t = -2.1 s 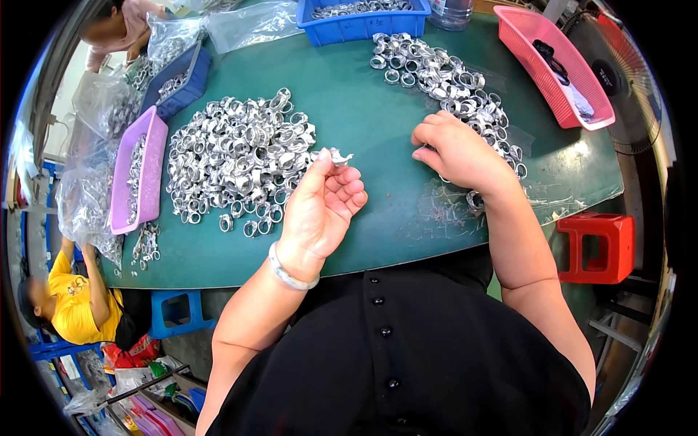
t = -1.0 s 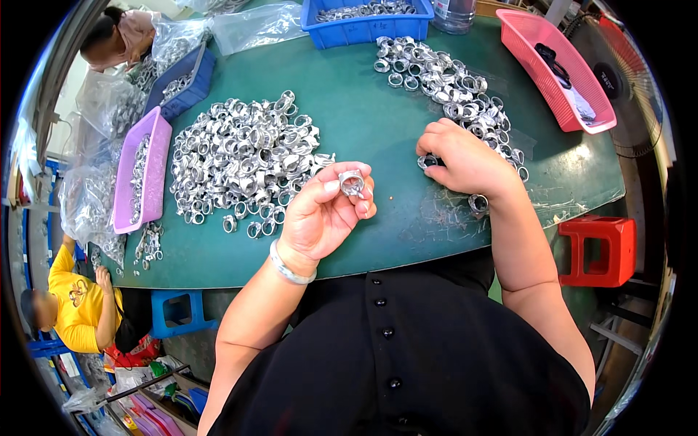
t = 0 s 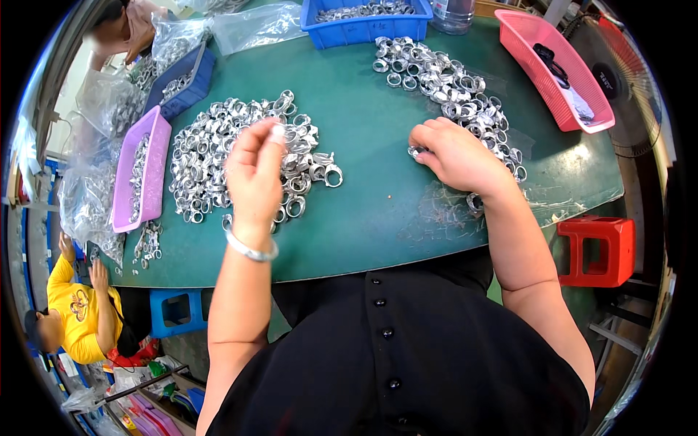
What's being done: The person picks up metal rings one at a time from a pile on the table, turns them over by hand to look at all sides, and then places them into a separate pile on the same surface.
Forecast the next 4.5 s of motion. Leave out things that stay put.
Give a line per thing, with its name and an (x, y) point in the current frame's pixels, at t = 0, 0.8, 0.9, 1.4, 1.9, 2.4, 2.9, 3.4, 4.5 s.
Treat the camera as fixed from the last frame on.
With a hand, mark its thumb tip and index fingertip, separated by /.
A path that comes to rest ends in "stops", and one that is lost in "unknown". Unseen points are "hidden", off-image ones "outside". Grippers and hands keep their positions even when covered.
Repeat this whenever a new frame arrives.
silver metal ring: (416, 150) (380, 162) (381, 165) (370, 169) (370, 172) (374, 175) (367, 174) (365, 175) (354, 188)
left hand: (270, 134)/(273, 122) (360, 161)/(369, 151) (365, 158)/(381, 159) (354, 164)/(374, 158) (358, 174)/(369, 156) (372, 190)/(355, 136) (366, 190)/(356, 138) (366, 191)/(365, 158) (358, 204)/(338, 174)
right hand: (419, 157)/(419, 147) (393, 170)/(378, 136) (392, 176)/(374, 142) (395, 171)/(379, 141) (397, 166)/(388, 149) (398, 167)/(389, 152) (397, 165)/(388, 152) (397, 164)/(389, 150) (398, 156)/(390, 143)

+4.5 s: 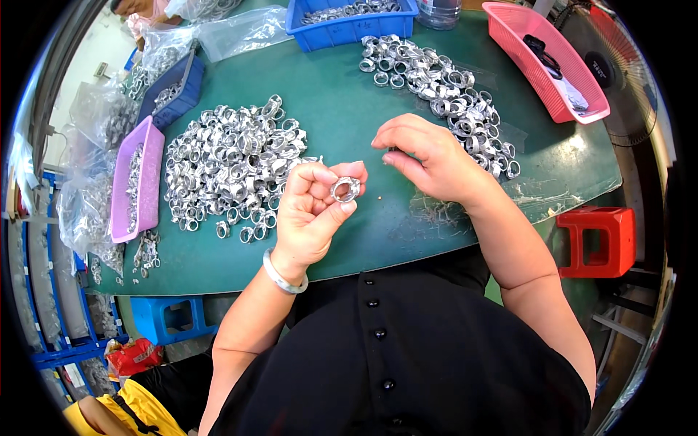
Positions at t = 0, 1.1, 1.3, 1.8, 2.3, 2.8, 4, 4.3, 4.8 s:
silver metal ring: hidden (375, 164) (373, 166) (370, 169) (369, 169) (368, 171) (343, 169) (333, 165) (331, 165)
left hand: (350, 206)/(329, 177) (385, 179)/(366, 159) (379, 181)/(361, 159) (375, 182)/(359, 162) (377, 183)/(360, 163) (374, 183)/(359, 163) (329, 174)/(356, 153) (318, 169)/(347, 154) (306, 160)/(347, 164)
right hand: (390, 156)/(381, 144) (388, 165)/(369, 132) (391, 162)/(370, 133) (388, 165)/(370, 142) (387, 164)/(371, 142) (387, 170)/(371, 145) (429, 134)/(415, 115) (416, 147)/(393, 129) (418, 141)/(398, 128)

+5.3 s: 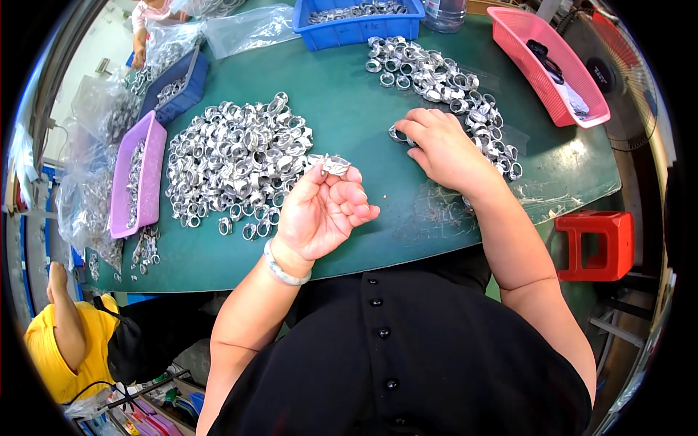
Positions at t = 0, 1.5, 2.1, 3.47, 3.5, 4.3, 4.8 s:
silver metal ring: (398, 133) (381, 165) (363, 165) (365, 167) (365, 167) (364, 167) (361, 163)
left hand: (313, 159)/(352, 172) (362, 151)/(364, 168) (371, 181)/(366, 149) (375, 183)/(358, 157) (375, 183)/(359, 157) (374, 183)/(361, 154) (368, 181)/(358, 151)
right hand: (414, 148)/(401, 128) (385, 174)/(375, 153) (386, 170)/(381, 154) (386, 173)/(379, 158) unknown

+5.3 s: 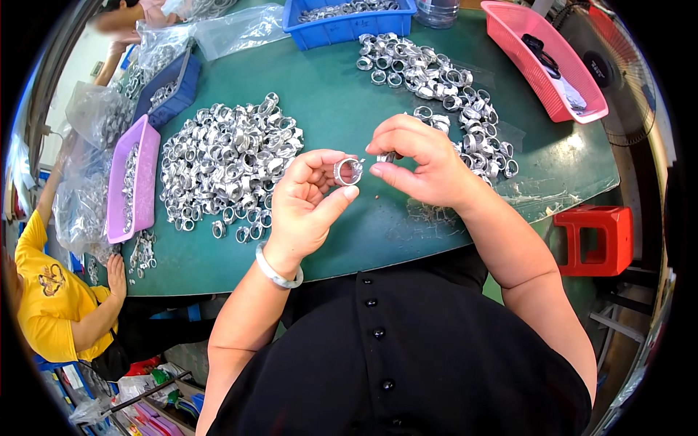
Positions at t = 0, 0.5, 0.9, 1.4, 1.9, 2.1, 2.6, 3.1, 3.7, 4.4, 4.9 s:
silver metal ring: (384, 158) (384, 157) (380, 151) (377, 144) (373, 162) (369, 164) (364, 167) (348, 165) (334, 172) (301, 156) hidden
left hand: (352, 193)/(339, 152) (349, 197)/(333, 159) (339, 190)/(324, 155) (260, 149)/(244, 130) (369, 180)/(363, 150) (359, 177)/(356, 155) (375, 187)/(355, 151) (347, 177)/(349, 145) (318, 178)/(339, 145) (293, 159)/(304, 131) (259, 149)/(259, 122)
right hand: (378, 170)/(376, 152) (379, 169)/(375, 152) (381, 166)/(369, 135) (382, 160)/(371, 129) (380, 175)/(360, 129) (377, 177)/(360, 126) (381, 177)/(362, 123) (406, 133)/(399, 105) (420, 145)/(408, 119) (413, 147)/(408, 137) (394, 154)/(383, 116)

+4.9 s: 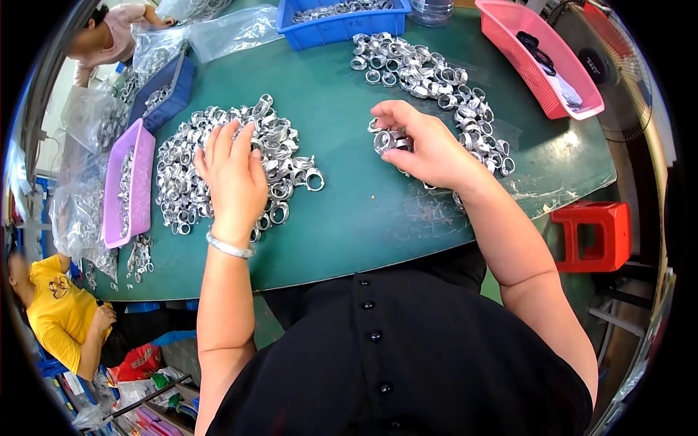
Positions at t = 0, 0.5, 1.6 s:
silver metal ring: (383, 141) (359, 154) (356, 169)
silver metal ring: (401, 143) (379, 171) (383, 170)
left hand: (253, 151)/(253, 125) (360, 163)/(362, 138) (357, 182)/(352, 161)
right hand: (389, 154)/(377, 116) (382, 181)/(366, 164) (388, 184)/(382, 165)

